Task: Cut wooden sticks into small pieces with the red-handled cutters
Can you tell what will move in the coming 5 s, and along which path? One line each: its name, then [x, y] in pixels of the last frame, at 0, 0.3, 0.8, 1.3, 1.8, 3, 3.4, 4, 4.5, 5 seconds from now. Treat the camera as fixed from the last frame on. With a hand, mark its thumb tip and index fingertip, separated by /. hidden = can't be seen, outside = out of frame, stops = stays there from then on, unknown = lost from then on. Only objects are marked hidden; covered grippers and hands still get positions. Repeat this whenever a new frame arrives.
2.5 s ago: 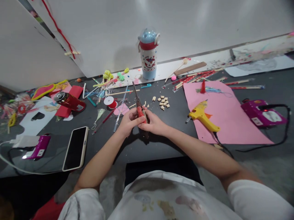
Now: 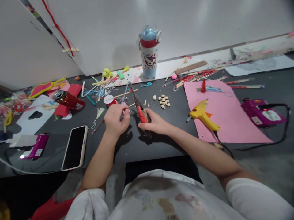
red-handled cutters: [139, 107] [140, 105] [140, 105] [139, 105] [136, 107] [131, 115] [132, 114] [138, 106] stops
long thin wooden stick: [121, 95] [123, 92] [123, 92] [122, 92] [120, 97] [114, 105] [115, 104] [121, 92] [120, 93] [122, 91]
left hand: [129, 111]/[130, 108] [144, 117]/[146, 109] [143, 115]/[146, 107] [143, 114]/[146, 107] [127, 108]/[126, 100] [117, 109]/[118, 114] [120, 107]/[122, 108] [146, 118]/[145, 105] [146, 119]/[144, 106] [132, 107]/[131, 101]
right hand: [138, 125]/[142, 117] [139, 124]/[140, 115] [138, 124]/[139, 112] [138, 123]/[138, 111] [137, 127]/[140, 116] [139, 137]/[140, 118] [138, 135]/[144, 124] [138, 125]/[140, 115] [138, 126]/[139, 111] [137, 122]/[141, 114]

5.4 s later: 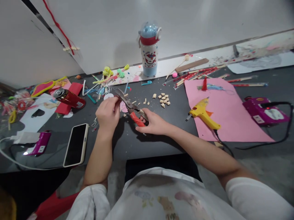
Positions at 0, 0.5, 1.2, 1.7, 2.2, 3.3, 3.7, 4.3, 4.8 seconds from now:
red-handled cutters: [131, 109] [131, 111] [130, 111] [129, 110] [129, 112] [129, 113] [129, 112] [129, 112] [136, 103]
long thin wooden stick: [113, 100] [112, 102] [113, 101] [114, 99] hidden [113, 103] [112, 103] [111, 103] [117, 91]
left hand: [118, 103]/[120, 98] [115, 106]/[121, 103] [118, 105]/[121, 103] [119, 103]/[120, 105] [118, 102]/[120, 104] [120, 106]/[121, 102] [120, 105]/[121, 101] [120, 107]/[119, 100] [141, 114]/[136, 101]
right hand: [136, 129]/[139, 115] [136, 133]/[137, 117] [135, 132]/[138, 118] [134, 131]/[138, 118] [132, 132]/[136, 116] [123, 134]/[131, 117] [122, 131]/[132, 116] [126, 127]/[133, 122] [132, 117]/[135, 112]

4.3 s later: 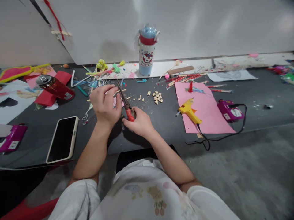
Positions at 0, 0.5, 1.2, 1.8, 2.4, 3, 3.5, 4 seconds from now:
red-handled cutters: [126, 105] [134, 96] [132, 97] [132, 96] [128, 103] stops
long thin wooden stick: [111, 94] [117, 83] [115, 84] [116, 83] [107, 90] [105, 93] [107, 92] [110, 92]
left hand: [119, 98]/[119, 92] [139, 107]/[134, 95] [144, 107]/[138, 101] [143, 107]/[139, 99] [115, 89]/[114, 87] [111, 89]/[110, 90] [110, 89]/[110, 90] [115, 89]/[114, 89]
right hand: [124, 119]/[130, 115] [129, 110]/[131, 106] [129, 110]/[131, 101] [129, 110]/[130, 103] [124, 117]/[129, 112] [123, 119]/[127, 107] [123, 118]/[128, 106] [124, 115]/[129, 110]

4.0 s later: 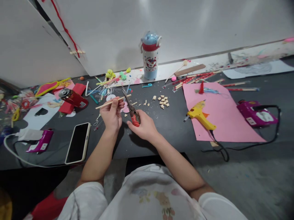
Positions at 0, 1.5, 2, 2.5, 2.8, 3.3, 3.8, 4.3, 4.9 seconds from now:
red-handled cutters: [131, 110] [134, 107] [132, 110] [131, 110] [131, 110] [132, 108] [134, 104] [133, 104] [133, 107]
long thin wooden stick: [113, 101] [117, 100] [114, 102] [113, 100] [114, 100] [114, 98] [117, 95] [117, 94] [115, 98]
left hand: [117, 99]/[118, 98] [117, 98]/[118, 95] [112, 99]/[116, 100] [111, 97]/[116, 99] [112, 96]/[116, 99] [114, 97]/[118, 98] [141, 117]/[143, 106] [141, 116]/[141, 108] [122, 101]/[121, 94]
right hand: [128, 122]/[133, 116] [130, 121]/[135, 117] [127, 124]/[133, 113] [128, 123]/[133, 113] [128, 122]/[133, 115] [129, 120]/[135, 118] [130, 118]/[134, 112] [132, 115]/[134, 106] [129, 119]/[135, 117]

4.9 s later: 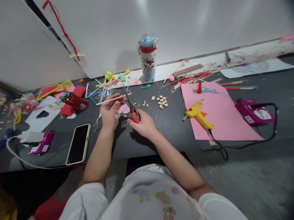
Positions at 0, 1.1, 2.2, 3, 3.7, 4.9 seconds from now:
left hand: [120, 102]/[120, 96] [110, 99]/[111, 101] [135, 119]/[139, 103] [140, 118]/[141, 107] [107, 99]/[109, 99] [128, 115]/[135, 101]

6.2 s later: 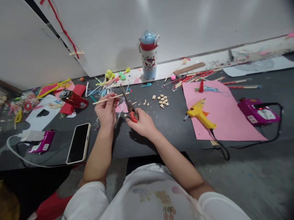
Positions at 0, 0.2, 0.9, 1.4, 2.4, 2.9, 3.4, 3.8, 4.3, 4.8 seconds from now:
left hand: [112, 97]/[113, 95] [110, 98]/[112, 98] [108, 97]/[112, 99] [114, 98]/[117, 97] [140, 118]/[140, 105] [120, 101]/[124, 94] [110, 98]/[112, 98] [107, 98]/[111, 99] stops

